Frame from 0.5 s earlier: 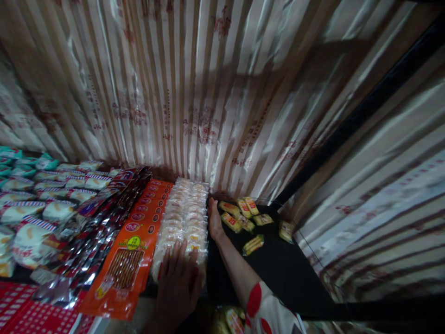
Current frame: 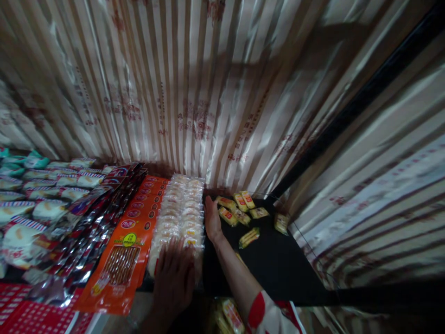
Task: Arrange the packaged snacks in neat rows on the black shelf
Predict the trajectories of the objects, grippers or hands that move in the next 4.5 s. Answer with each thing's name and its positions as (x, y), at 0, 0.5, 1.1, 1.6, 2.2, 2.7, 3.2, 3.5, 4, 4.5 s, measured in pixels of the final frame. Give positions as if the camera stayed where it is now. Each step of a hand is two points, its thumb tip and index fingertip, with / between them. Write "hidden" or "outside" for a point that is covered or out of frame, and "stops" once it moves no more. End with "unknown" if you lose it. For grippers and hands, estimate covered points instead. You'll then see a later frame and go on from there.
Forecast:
small yellow snack packet: (239, 270) (239, 270) (242, 272) (245, 284) (241, 278) (245, 301) (238, 321) (241, 311) (239, 268) (242, 276)
left hand: (190, 268)/(193, 248) (186, 268)/(190, 249) (192, 283)/(195, 259) outside outside outside/(228, 291) (228, 330)/(227, 315) (228, 322)/(225, 310) (237, 297)/(234, 276) (251, 320)/(249, 291)
right hand: (217, 201)/(208, 195) (215, 218)/(206, 208) (240, 297)/(233, 277) (253, 296)/(246, 295) (256, 299)/(251, 280) (263, 309)/(254, 303) outside/(242, 308) outside (242, 289)/(236, 276) (243, 294)/(238, 282)

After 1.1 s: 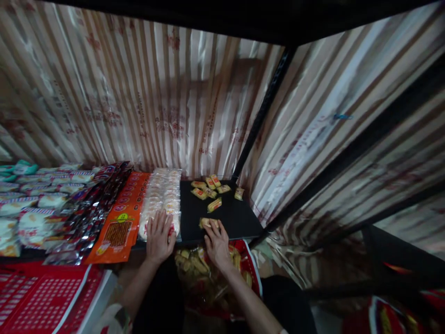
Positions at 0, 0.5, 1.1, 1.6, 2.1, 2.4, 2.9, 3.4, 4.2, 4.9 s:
small yellow snack packet: (209, 224) (211, 231) (209, 229) (208, 236) (202, 245) (203, 238) (204, 217) (206, 221) (200, 197) (188, 176)
left hand: (173, 232)/(174, 216) (201, 267)/(211, 255) (204, 265)/(213, 254) (198, 250)/(195, 229) (197, 251)/(197, 245) (196, 247)/(195, 242) (202, 233)/(201, 223) (211, 244)/(211, 230) (201, 207)/(201, 202) (192, 181)/(190, 178)
right hand: (207, 236)/(202, 226) (213, 233)/(210, 234) (217, 237)/(214, 226) (216, 233)/(213, 235) (206, 241)/(204, 235) (204, 256)/(203, 250) (204, 226)/(203, 224) (206, 231)/(205, 228) (200, 204)/(199, 203) (189, 181)/(189, 180)

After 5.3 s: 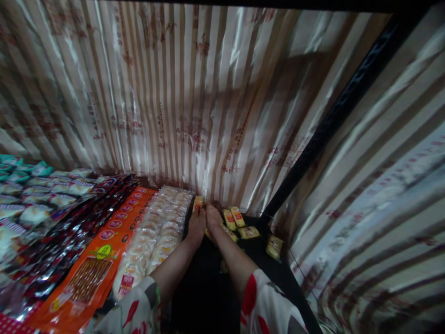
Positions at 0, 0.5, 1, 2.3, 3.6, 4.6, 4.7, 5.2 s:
right hand: (204, 209)/(201, 209) (204, 208)/(201, 208) (204, 217)/(199, 213) outside outside outside outside outside

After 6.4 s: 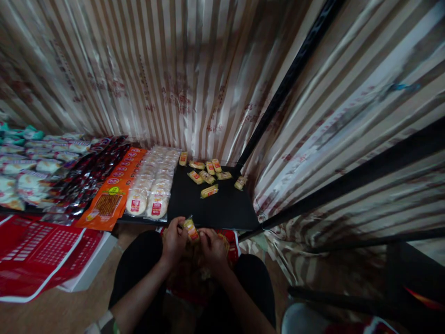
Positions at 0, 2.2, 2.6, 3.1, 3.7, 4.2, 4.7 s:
small yellow snack packet: (191, 230) (183, 151) stops
left hand: (183, 229)/(184, 221) (185, 166)/(187, 163) (185, 166)/(186, 164) unknown
right hand: (203, 233)/(198, 232) (186, 161)/(186, 161) (185, 162)/(188, 159) (191, 160)/(191, 160) (201, 166)/(200, 161) (198, 168)/(191, 165) (192, 169)/(193, 169)

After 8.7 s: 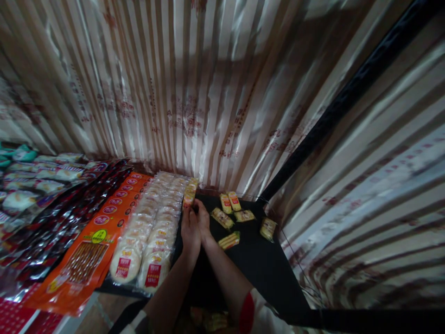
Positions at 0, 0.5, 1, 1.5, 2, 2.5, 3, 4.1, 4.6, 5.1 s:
small yellow snack packet: (222, 218) (222, 218) (222, 218) (220, 219) (206, 229) (199, 221) (185, 212) stops
small yellow snack packet: (229, 240) (229, 240) (229, 240) (229, 240) (229, 240) (229, 240) (229, 240) (229, 240) (236, 256) (239, 260)
right hand: (192, 210)/(190, 201) (195, 210)/(192, 200) (220, 212)/(219, 209) (224, 221)/(222, 216) (202, 215)/(202, 219) (200, 221)/(199, 218) (188, 212)/(190, 208) (206, 218)/(201, 214) (245, 238)/(234, 225) (238, 242)/(232, 226)

